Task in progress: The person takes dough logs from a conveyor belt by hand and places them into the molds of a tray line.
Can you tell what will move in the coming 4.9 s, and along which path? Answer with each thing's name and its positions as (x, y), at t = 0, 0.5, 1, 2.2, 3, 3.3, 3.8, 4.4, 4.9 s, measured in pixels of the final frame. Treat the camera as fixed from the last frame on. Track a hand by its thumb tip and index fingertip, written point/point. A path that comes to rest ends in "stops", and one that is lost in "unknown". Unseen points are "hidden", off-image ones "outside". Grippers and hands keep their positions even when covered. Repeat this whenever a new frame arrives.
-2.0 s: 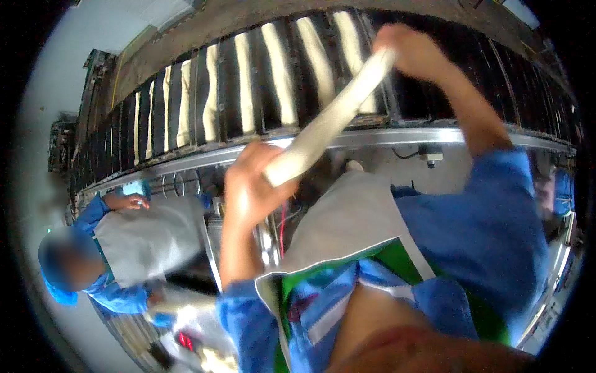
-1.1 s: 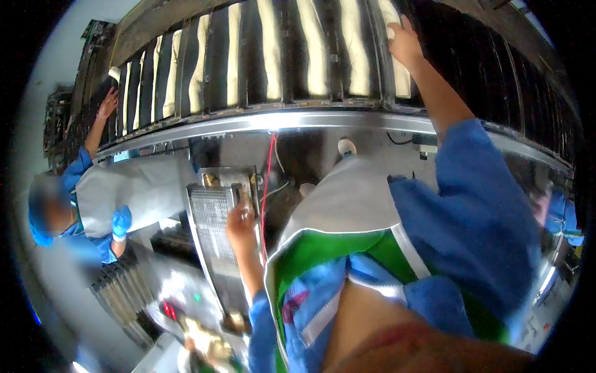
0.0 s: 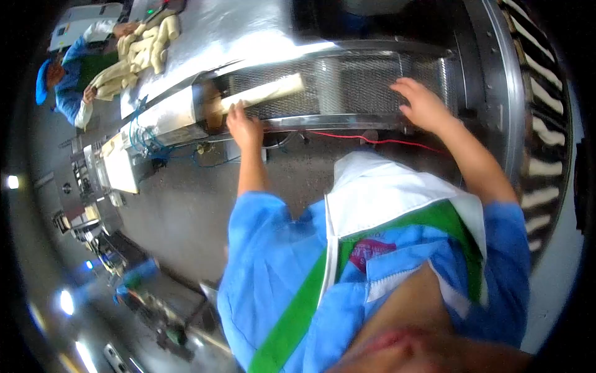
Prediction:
pale dough log: (261, 93) (283, 92) (299, 93) (512, 253) (528, 230) (528, 230) (528, 230) hidden hidden
pale dough log: hidden hidden hidden hidden hidden hidden (154, 30) (164, 29) (167, 28)
left hand: (251, 120)/(240, 102) (278, 102)/(278, 92) (264, 115)/(258, 97) (515, 239)/(522, 256) (374, 63)/(384, 50) (282, 28)/(286, 13) (191, 29)/(186, 25) (175, 32)/(174, 21) (185, 22)/(184, 17)
right hand: (405, 108)/(395, 86) (353, 92)/(336, 73) (361, 87)/(352, 77) (537, 273)/(549, 276) (489, 235)/(493, 229) (513, 189)/(521, 186) outside (351, 7)/outside (333, 0)/outside

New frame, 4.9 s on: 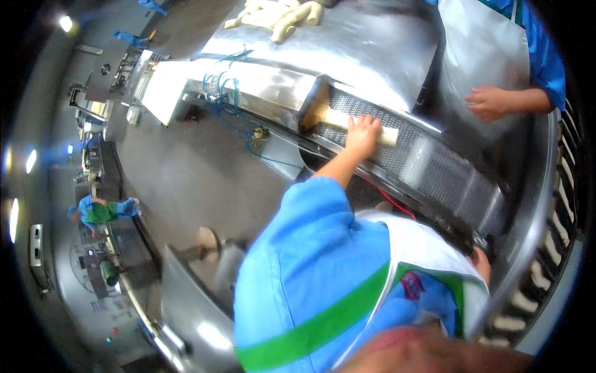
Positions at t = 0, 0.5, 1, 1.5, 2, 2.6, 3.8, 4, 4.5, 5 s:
pale dough log: (359, 128) (375, 141) (393, 150) (426, 169) (440, 183) (378, 152) (422, 179) (428, 187) (458, 340) outside
pale dough log: hidden hidden hidden (401, 119) (401, 119) (401, 119) (437, 162) (439, 172) (470, 325) outside
left hand: (374, 134)/(376, 127) (379, 164)/(391, 156) (341, 145)/(347, 129) (370, 149)/(378, 140) (387, 166)/(389, 161) (315, 143)/(318, 137) (361, 155)/(371, 147) (366, 161)/(371, 136) (473, 265)/(483, 261) outside
right hand: (467, 260)/(475, 248) (444, 200)/(447, 179) (433, 180)/(432, 161) (454, 198)/(457, 183) (470, 215)/(476, 201) (419, 172)/(417, 158) (454, 201)/(453, 188) (453, 198)/(457, 188) (435, 344)/(444, 341) outside

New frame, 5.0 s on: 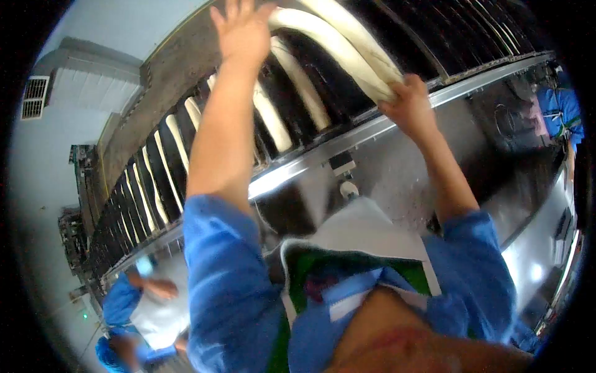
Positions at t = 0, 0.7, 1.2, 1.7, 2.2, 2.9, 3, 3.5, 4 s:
pale dough log: (357, 35) (356, 38) (361, 47) (345, 45) stops
pale dough log: (332, 44) (320, 68) stops
pale dough log: hidden hidden hidden hidden (263, 358) (258, 353) (259, 353) (251, 345) (245, 333)
left hand: (265, 13)/(268, 6) (236, 255)/(226, 247) (238, 278)/(227, 276) (260, 333)/(255, 338) (270, 362)/(262, 364) (263, 358)/(260, 357) (264, 356)/(259, 355) (270, 361)/(261, 361) (265, 348)/(256, 350)
right hand: (383, 105)/(390, 85) (354, 57)/(355, 39) (379, 76)/(378, 65) (354, 71)/(358, 65) (232, 177)/(224, 169) (229, 332)/(226, 336) (235, 335)/(231, 340) (237, 324)/(233, 327) (228, 313)/(225, 317)

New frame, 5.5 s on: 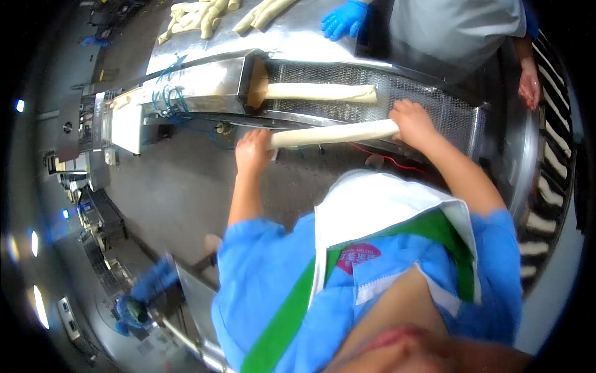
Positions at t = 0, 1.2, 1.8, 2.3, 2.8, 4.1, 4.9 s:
pale dough log: (333, 133) (404, 147) (447, 356) outside outside (448, 369) (448, 369)
pale dough log: (321, 92) (398, 118) (459, 338) outside (444, 364) (450, 358) (450, 358)
left hand: (269, 148)/(268, 137) (332, 118)/(337, 97) (488, 321)/(494, 321) outside (418, 370)/(421, 368) (355, 217)/(353, 202) (281, 106)/(273, 90)
right hand: (397, 137)/(396, 122) (442, 166)/(443, 155) (420, 364)/(428, 367) outside (421, 371)/outside (441, 366)/(439, 367) (430, 146)/(428, 129)

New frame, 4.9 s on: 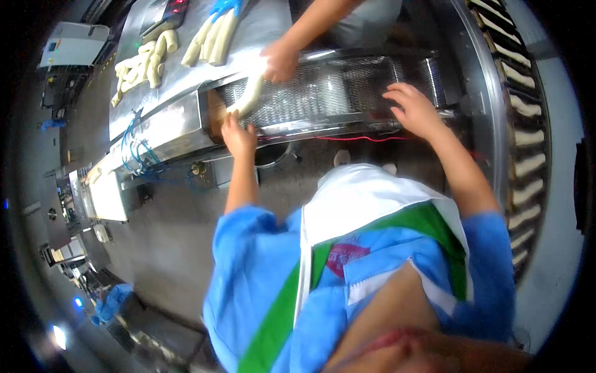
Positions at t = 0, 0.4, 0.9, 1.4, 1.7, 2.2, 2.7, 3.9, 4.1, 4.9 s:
pale dough log: hidden hidden hidden (235, 101) (235, 101) (259, 104) (277, 97) (475, 164) (516, 238) (512, 269)
left hand: (248, 126)/(236, 113) (251, 139)/(238, 127) (258, 115)/(246, 102) (267, 121)/(253, 108) (263, 122)/(250, 106) (273, 108)/(272, 97) (306, 114)/(299, 99) (424, 131)/(435, 123) (503, 208)/(514, 211) (481, 230)/(489, 225)
right hand: (397, 109)/(390, 95) (379, 102)/(372, 85) (428, 116)/(427, 100) (438, 117)/(440, 102) unknown

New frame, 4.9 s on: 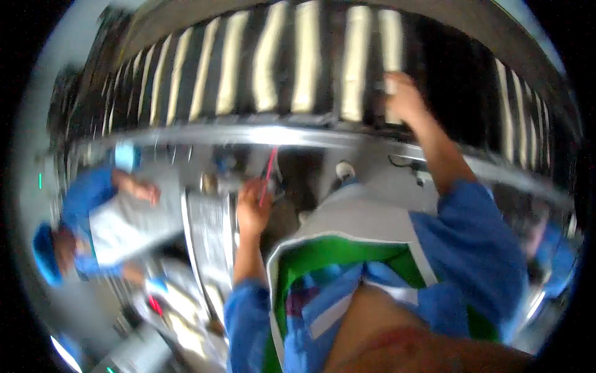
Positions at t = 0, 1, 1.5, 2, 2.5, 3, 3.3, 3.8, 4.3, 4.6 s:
pale dough log: (392, 61) (254, 49) (254, 49) (254, 49) (254, 49) (254, 49) (254, 49) (254, 49) hidden hidden
pale dough log: hidden (238, 276) (235, 273) (315, 89) (347, 52) (339, 39) (333, 43) (333, 46) (326, 53) (326, 53)
left hand: (270, 196)/(265, 182) (241, 316)/(232, 314) (232, 309)/(219, 305) (244, 202)/(233, 183) (357, 117)/(344, 103) (354, 98)/(341, 94) (351, 92)/(341, 90) (360, 94)/(345, 96) (331, 227)/(319, 223) (307, 314)/(295, 315)
right hand: (390, 99)/(389, 77) (219, 265)/(209, 270) (225, 252)/(219, 253) outside (362, 54)/(351, 46) (403, 141)/(408, 124) (405, 143)/(408, 123) (410, 147)/(411, 128) (386, 150)/(387, 131) (363, 144)/(367, 123)

